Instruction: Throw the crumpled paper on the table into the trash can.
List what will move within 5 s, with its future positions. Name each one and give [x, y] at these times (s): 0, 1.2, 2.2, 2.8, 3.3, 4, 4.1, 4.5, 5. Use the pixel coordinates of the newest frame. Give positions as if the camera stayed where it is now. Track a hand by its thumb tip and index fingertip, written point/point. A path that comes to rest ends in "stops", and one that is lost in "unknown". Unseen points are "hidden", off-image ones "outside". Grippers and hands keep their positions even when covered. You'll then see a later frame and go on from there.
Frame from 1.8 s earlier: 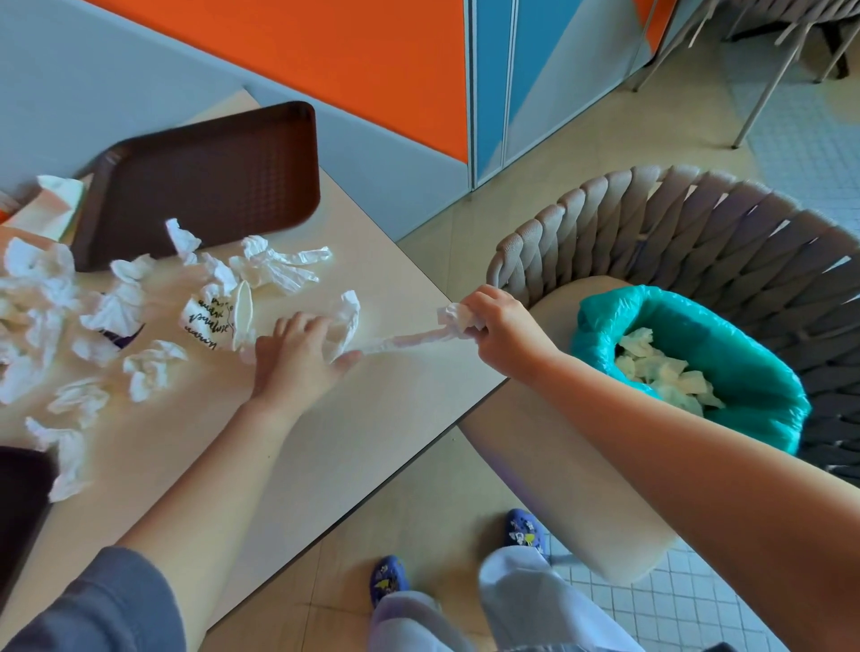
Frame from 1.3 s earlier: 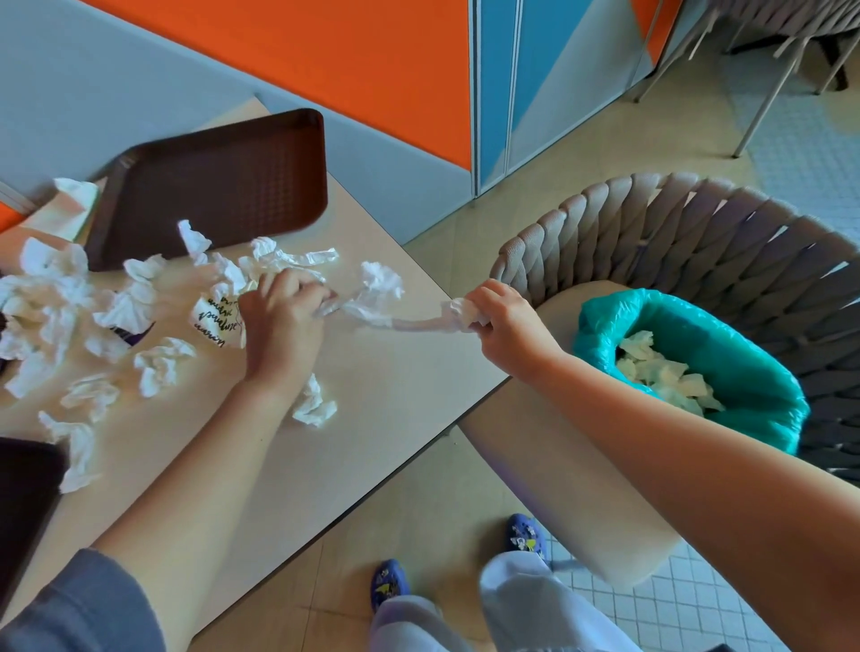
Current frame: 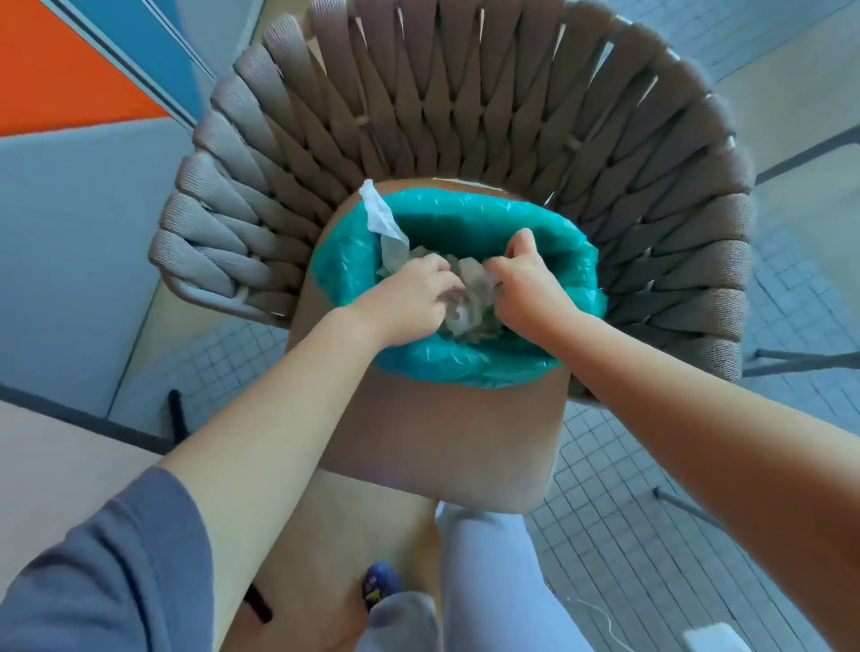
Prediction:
elongated crumpled white tissue: [387, 231] [411, 263] stops
small white tissue wad: outside outside hidden [115, 470] [418, 282] hidden hidden hidden hidden
left hand: [440, 299]/[461, 287] [20, 561]/[53, 500] outside [143, 470]/[134, 427] [408, 291]/[423, 250] [184, 363]/[199, 323] [109, 404]/[118, 364] outside outside
right hand: [499, 287]/[499, 283] [52, 476]/[67, 426] outside [251, 446]/[243, 452] [466, 302]/[466, 275] [243, 314]/[238, 282] [158, 339]/[154, 306] outside outside

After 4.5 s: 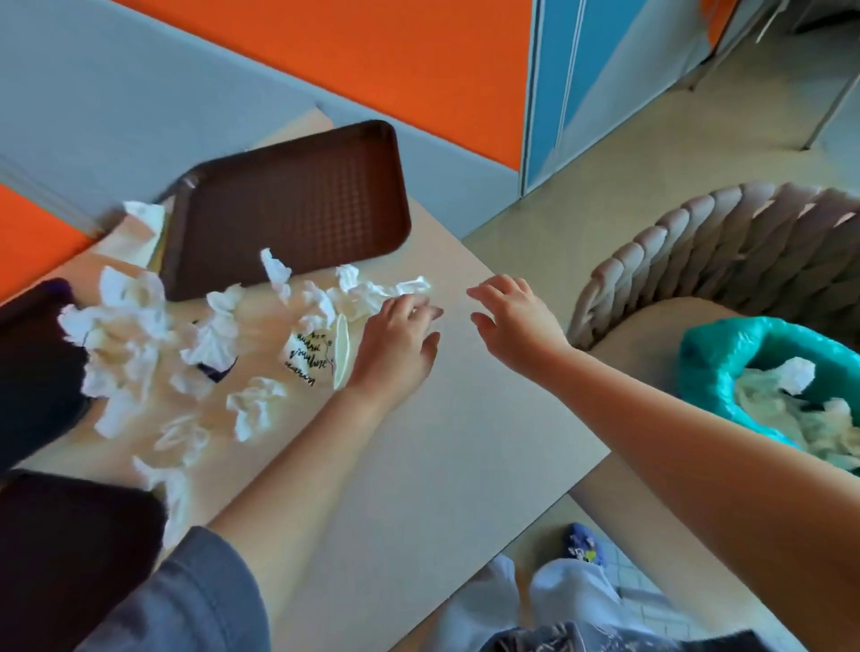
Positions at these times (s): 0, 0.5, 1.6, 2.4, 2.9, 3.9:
twisted crumpled white tissue: [374, 292] [374, 292] [487, 321] [809, 394] hidden hidden
left hand: [431, 337]/[436, 313] [333, 310]/[328, 287] [463, 324]/[464, 323] [743, 371]/[807, 362] [711, 345]/[729, 335] [327, 384]/[317, 347]
right hand: [476, 311]/[470, 286] [369, 317]/[355, 289] [531, 317]/[517, 310] outside/[847, 390] [777, 360]/[751, 341] [341, 348]/[341, 306]

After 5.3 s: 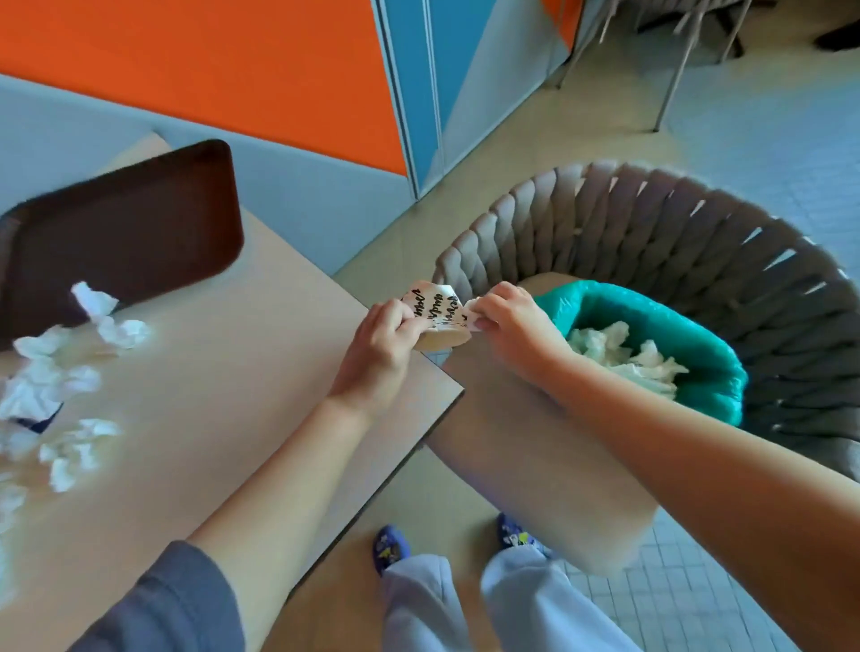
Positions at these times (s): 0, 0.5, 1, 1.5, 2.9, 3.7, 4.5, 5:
crushed paper cup with black lettering: [435, 316] [637, 338] [619, 363] hidden hidden hidden hidden [610, 361]
small crumpled white tissue: [472, 316] [646, 356] [635, 375] hidden hidden hidden hidden hidden
crumpled white tissue ball: [75, 450] [75, 450] [75, 450] [75, 450] [75, 450] [162, 446] [529, 320] [634, 365]
crumpled white tissue ball: [8, 503] [8, 503] [8, 503] [8, 503] [8, 503] [61, 477] [507, 306] [624, 343]
left hand: [414, 330]/[421, 318] [609, 348]/[612, 347] [600, 363]/[592, 367] [542, 326]/[528, 313] [17, 492]/[6, 461] [73, 484]/[80, 459] [488, 323]/[492, 304] [600, 350]/[603, 349]
right hand: [479, 316]/[474, 314] [655, 362]/[653, 358] [641, 395]/[635, 386] [584, 303]/[580, 299] [50, 483]/[31, 456] [163, 436]/[153, 444] [550, 321]/[531, 312] [648, 370]/[640, 374]

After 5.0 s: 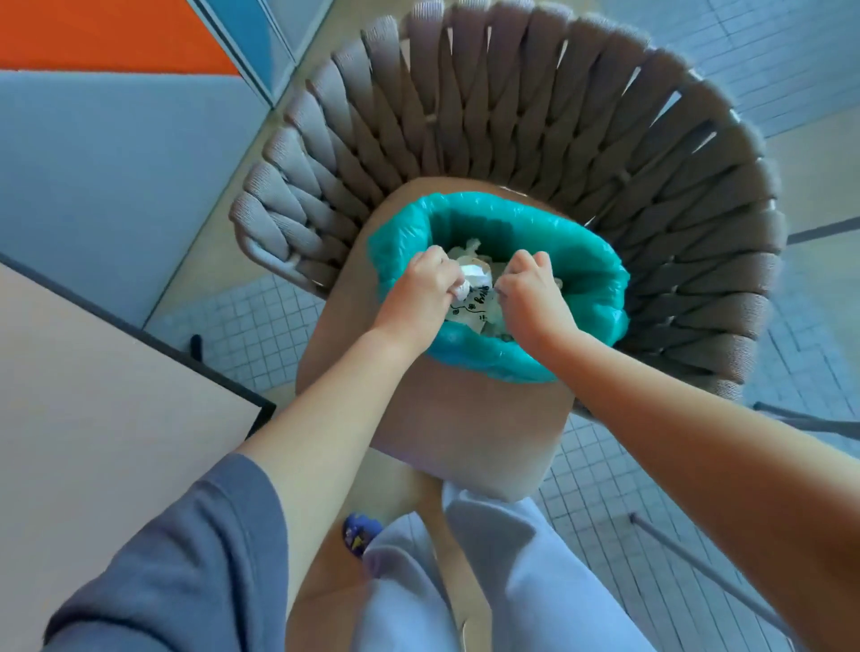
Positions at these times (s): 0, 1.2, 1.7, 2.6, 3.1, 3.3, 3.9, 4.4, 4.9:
elongated crumpled white tissue: outside outside outside outside outside outside outside [100, 434] [354, 279]
crumpled white tissue: outside outside outside outside outside outside outside [196, 389] [424, 271]
left hand: [449, 289]/[453, 286] [11, 462]/[13, 424] outside outside outside outside outside [141, 419]/[158, 402] [377, 281]/[363, 239]
right hand: [513, 296]/[507, 302] [37, 417]/[36, 388] outside outside outside outside outside [208, 399]/[196, 402] [460, 293]/[439, 296]

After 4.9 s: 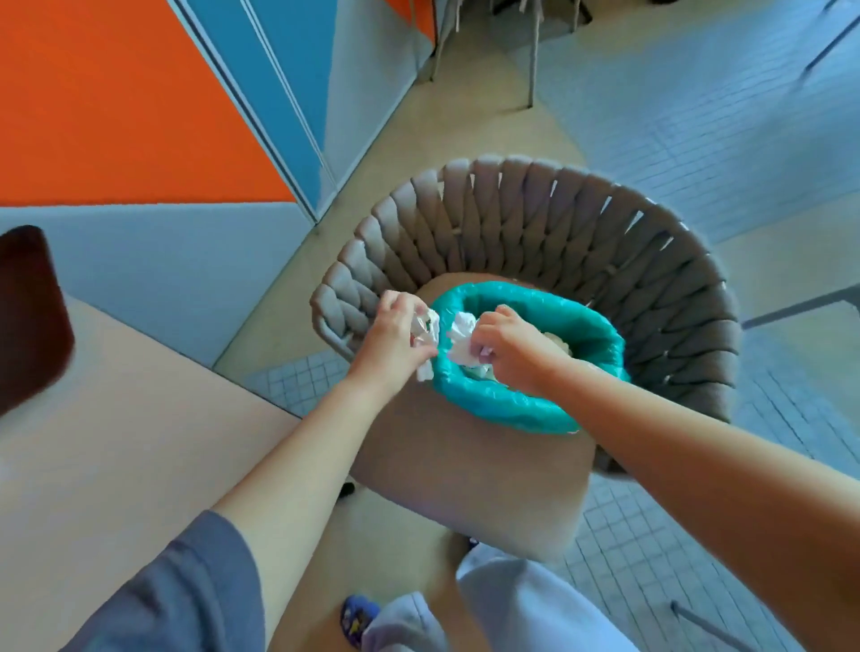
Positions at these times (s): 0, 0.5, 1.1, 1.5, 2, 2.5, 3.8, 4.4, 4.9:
elongated crumpled white tissue: [426, 339] [507, 342] hidden hidden hidden hidden hidden hidden hidden
crumpled white tissue: [465, 340] [540, 332] [534, 329] stops
ruffled white tissue: outside outside outside outside outside outside [150, 351] [482, 343] [506, 370]
pointed twisted white tissue: outside outside outside outside outside outside [233, 358] [528, 337] [537, 375]
left hand: [435, 344]/[426, 314] [498, 346]/[500, 352] [477, 339]/[495, 331] [336, 349]/[349, 329] outside outside [140, 394]/[154, 377] [473, 335]/[480, 320] [495, 373]/[507, 375]
right hand: [497, 354]/[480, 357] [546, 365]/[536, 364] [525, 337]/[524, 335] [363, 332]/[373, 328] outside outside [224, 363]/[213, 339] [556, 337]/[532, 305] [565, 392]/[553, 385]

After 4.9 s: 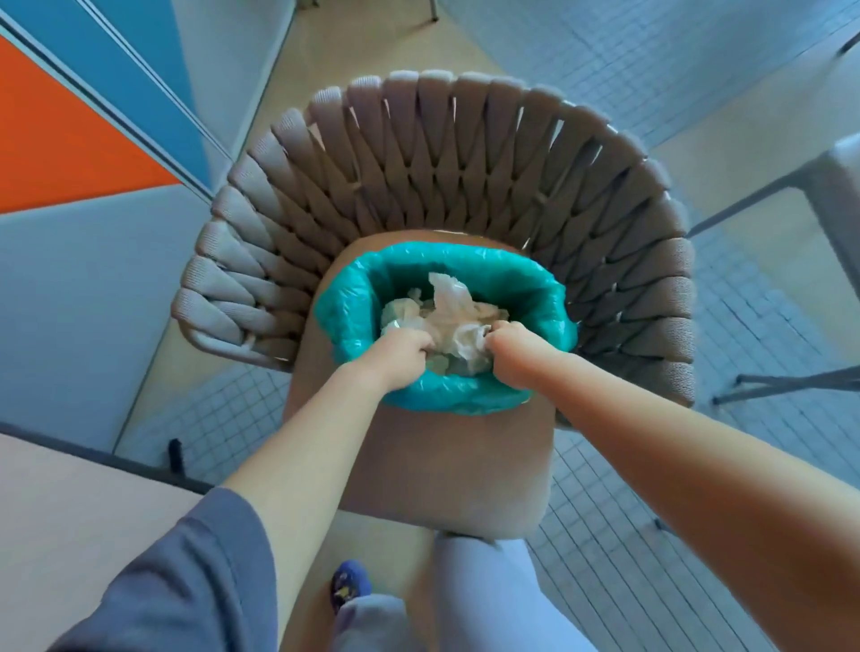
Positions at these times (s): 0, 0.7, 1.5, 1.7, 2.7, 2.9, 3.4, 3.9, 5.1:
large crumpled white tissue: outside outside outside outside outside outside outside outside [467, 269]
left hand: [418, 352]/[436, 349] [214, 349]/[228, 324] outside outside outside outside outside outside [407, 326]/[422, 316]
right hand: [502, 357]/[490, 349] [252, 310]/[254, 291] outside outside outside outside outside outside [496, 326]/[481, 308]

